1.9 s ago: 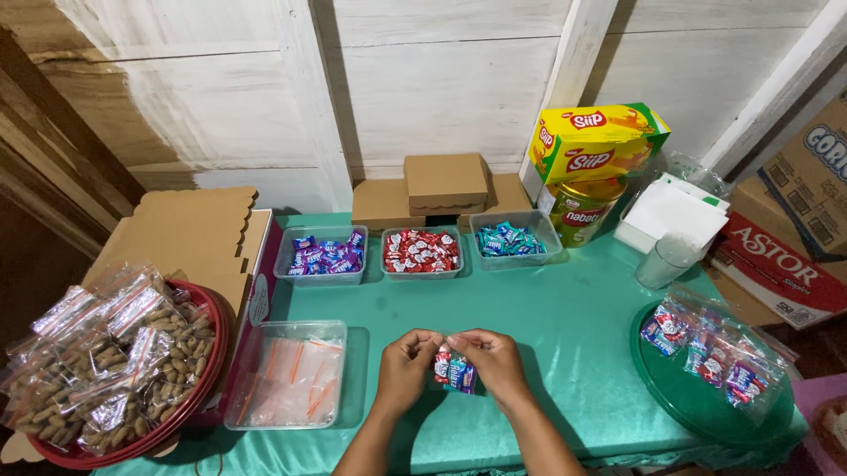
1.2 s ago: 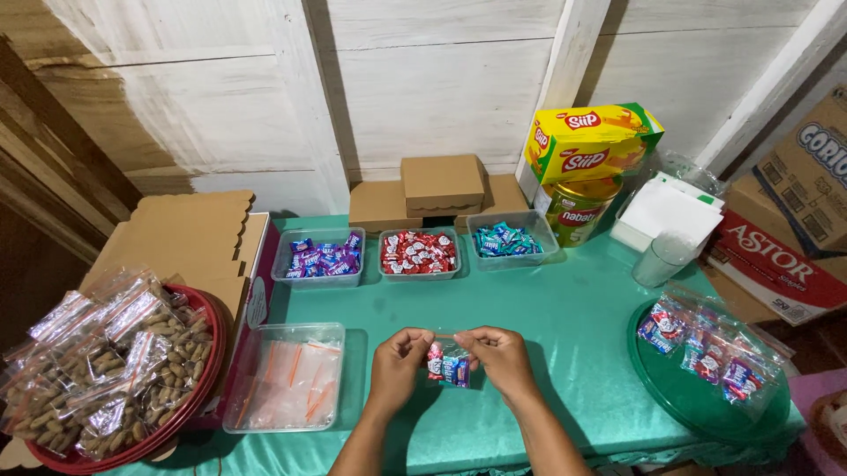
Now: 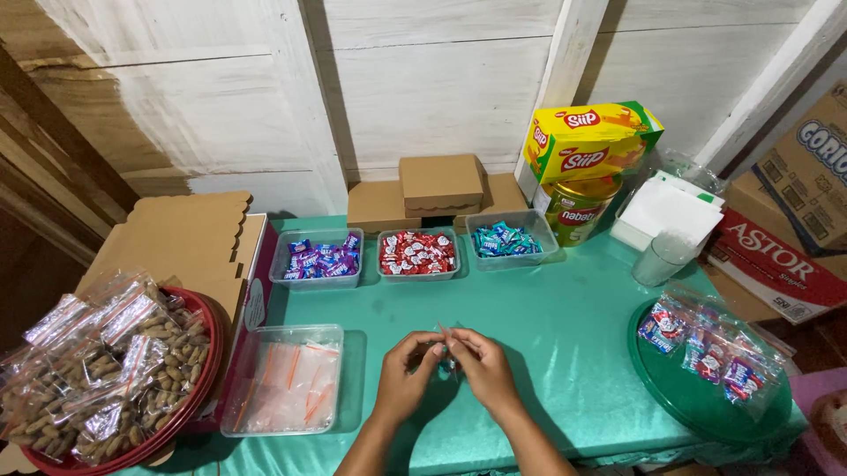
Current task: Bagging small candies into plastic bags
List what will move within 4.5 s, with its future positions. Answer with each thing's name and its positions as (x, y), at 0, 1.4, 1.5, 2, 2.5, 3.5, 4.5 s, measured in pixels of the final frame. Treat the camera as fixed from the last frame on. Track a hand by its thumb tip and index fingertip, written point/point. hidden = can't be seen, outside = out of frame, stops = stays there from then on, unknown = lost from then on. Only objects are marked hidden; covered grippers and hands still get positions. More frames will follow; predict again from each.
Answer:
clear zip bag of mixed candies: (447, 356) (450, 375) (448, 379) (448, 379) (446, 382) (460, 364) (447, 349)
right hand: (452, 340)/(443, 331) (454, 339)/(449, 344) (449, 343)/(444, 349) (447, 345)/(443, 351) (448, 345)/(446, 355) (470, 331)/(466, 337) (464, 328)/(462, 325)

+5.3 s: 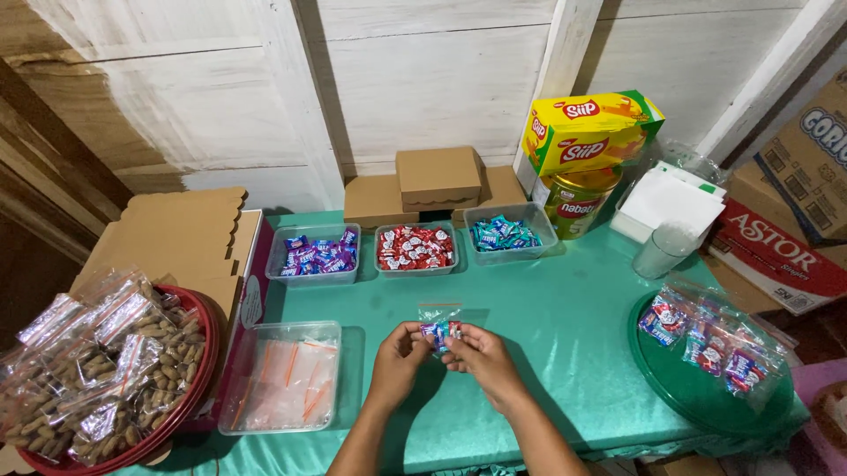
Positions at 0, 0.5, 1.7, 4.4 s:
clear zip bag of mixed candies: (441, 332) (440, 333) (441, 332) (797, 363)
left hand: (432, 337)/(433, 331) (437, 341)/(433, 336) (433, 339)/(426, 321) (410, 338)/(414, 330)
right hand: (446, 341)/(444, 329) (452, 335)/(447, 329) (444, 350)/(446, 329) (755, 347)/(760, 333)

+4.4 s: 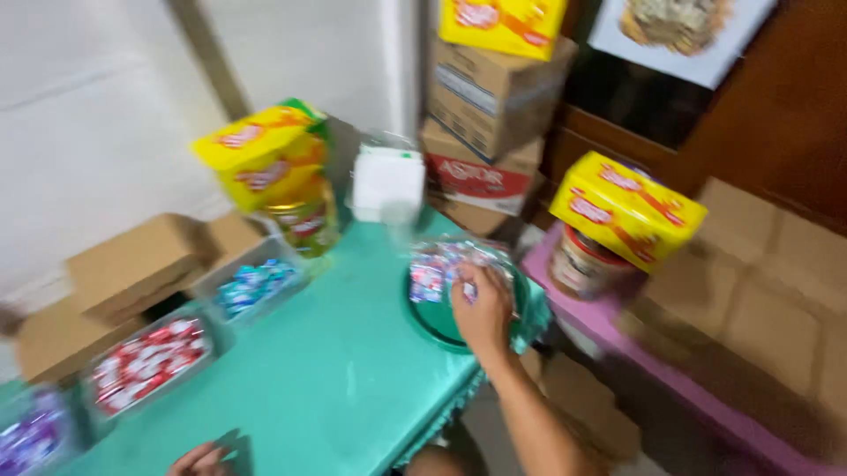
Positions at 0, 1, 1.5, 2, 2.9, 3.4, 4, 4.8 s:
clear zip bag of mixed candies: (474, 287) (425, 356) stops
small clear zip bag: hidden hidden hidden hidden outside (221, 472) (230, 469) outside
left hand: (209, 455)/(215, 438) (207, 474)/(213, 458) (213, 466)/(216, 450) (220, 472)/(224, 462) outside (192, 460)/(205, 446) (197, 463)/(211, 453) (178, 475)/(186, 462)
right hand: (461, 282)/(458, 270) (239, 425)/(238, 419) outside/(163, 463) outside outside (196, 440)/(197, 432) (221, 438)/(219, 426) (207, 451)/(211, 444)

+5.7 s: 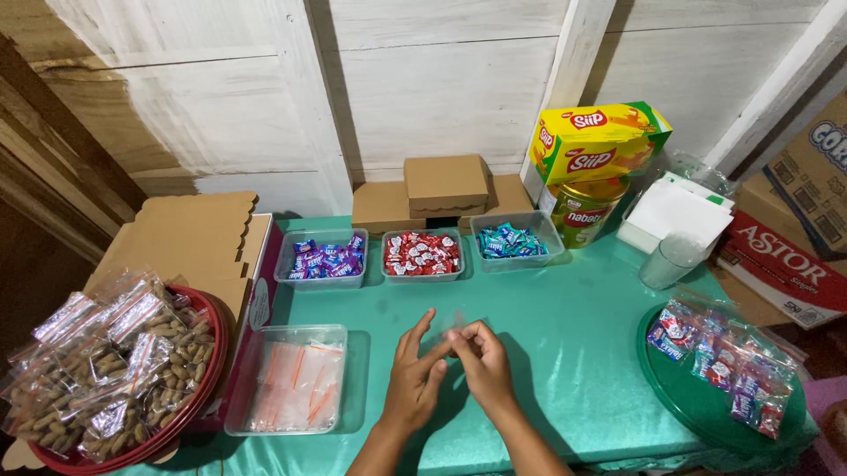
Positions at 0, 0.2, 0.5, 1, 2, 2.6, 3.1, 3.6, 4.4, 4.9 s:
small clear zip bag: (449, 337) (451, 326) (446, 333) (449, 342) (444, 351) (444, 360) (440, 360) (446, 349) (439, 347) (438, 340)
left hand: (443, 363)/(459, 336) (438, 347)/(443, 330) (432, 337)/(439, 338) (436, 342)/(443, 344) (432, 337)/(436, 340) (439, 345)/(448, 345) (441, 348)/(440, 349) (441, 351)/(439, 351) (442, 354)/(443, 356) (434, 351)/(429, 355)

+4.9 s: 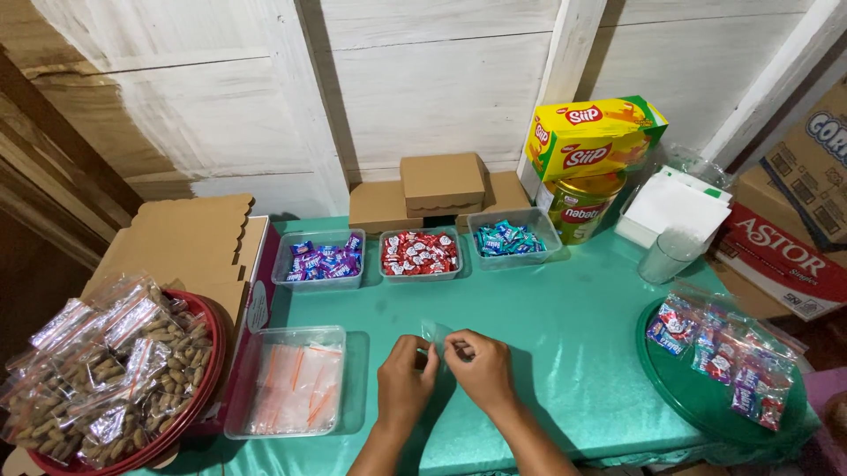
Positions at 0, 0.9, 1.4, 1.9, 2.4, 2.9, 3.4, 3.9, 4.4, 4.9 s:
small clear zip bag: (437, 338) (436, 342) (438, 327) (438, 334) (451, 356) (446, 355) (457, 338) (438, 355) (440, 352) (451, 342)
left hand: (433, 350)/(428, 354) (437, 355)/(432, 360) (416, 330)/(423, 330) (416, 333)/(418, 338) (464, 373)/(457, 341) (451, 364)/(454, 345) (455, 350)/(448, 326) (444, 361)/(438, 340) (449, 358)/(442, 338) (452, 350)/(440, 321)
right hand: (447, 345)/(446, 343) (445, 343)/(440, 331) (451, 339)/(447, 333) (449, 339)/(449, 336) (454, 356)/(457, 367) (453, 349)/(448, 353) (550, 222)/(546, 207) (533, 224)/(525, 228) (533, 222)/(527, 224) (515, 258)/(521, 252)

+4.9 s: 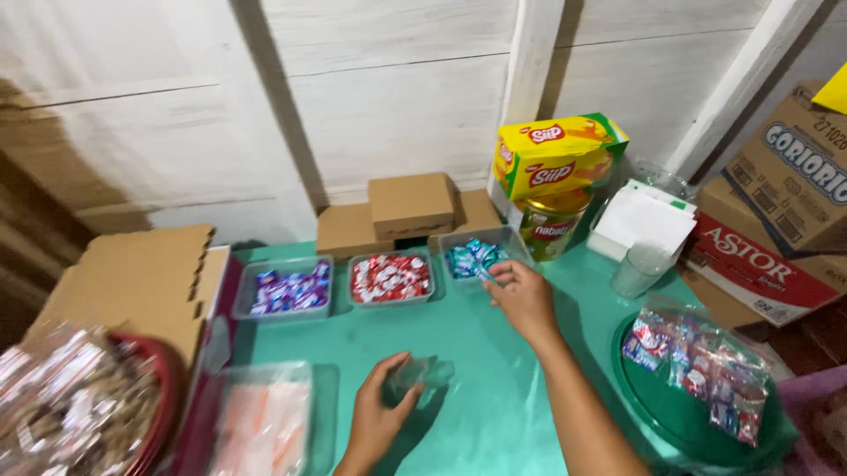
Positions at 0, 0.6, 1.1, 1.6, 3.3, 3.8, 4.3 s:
small clear zip bag: (421, 377) (400, 405) (406, 410) (410, 412) hidden hidden (400, 407)
teal wrapped candy: (486, 275) (424, 390) (414, 403) (410, 412) hidden hidden (400, 409)
left hand: (421, 387)/(409, 355) (417, 415)/(398, 376) (422, 419)/(410, 385) (422, 419)/(414, 385) unknown
right hand: (485, 283)/(491, 276) (432, 394)/(432, 375) (422, 397)/(427, 391) (417, 406)/(411, 394) (256, 303)/(257, 289) (246, 302)/(251, 285) (273, 285)/(272, 276)

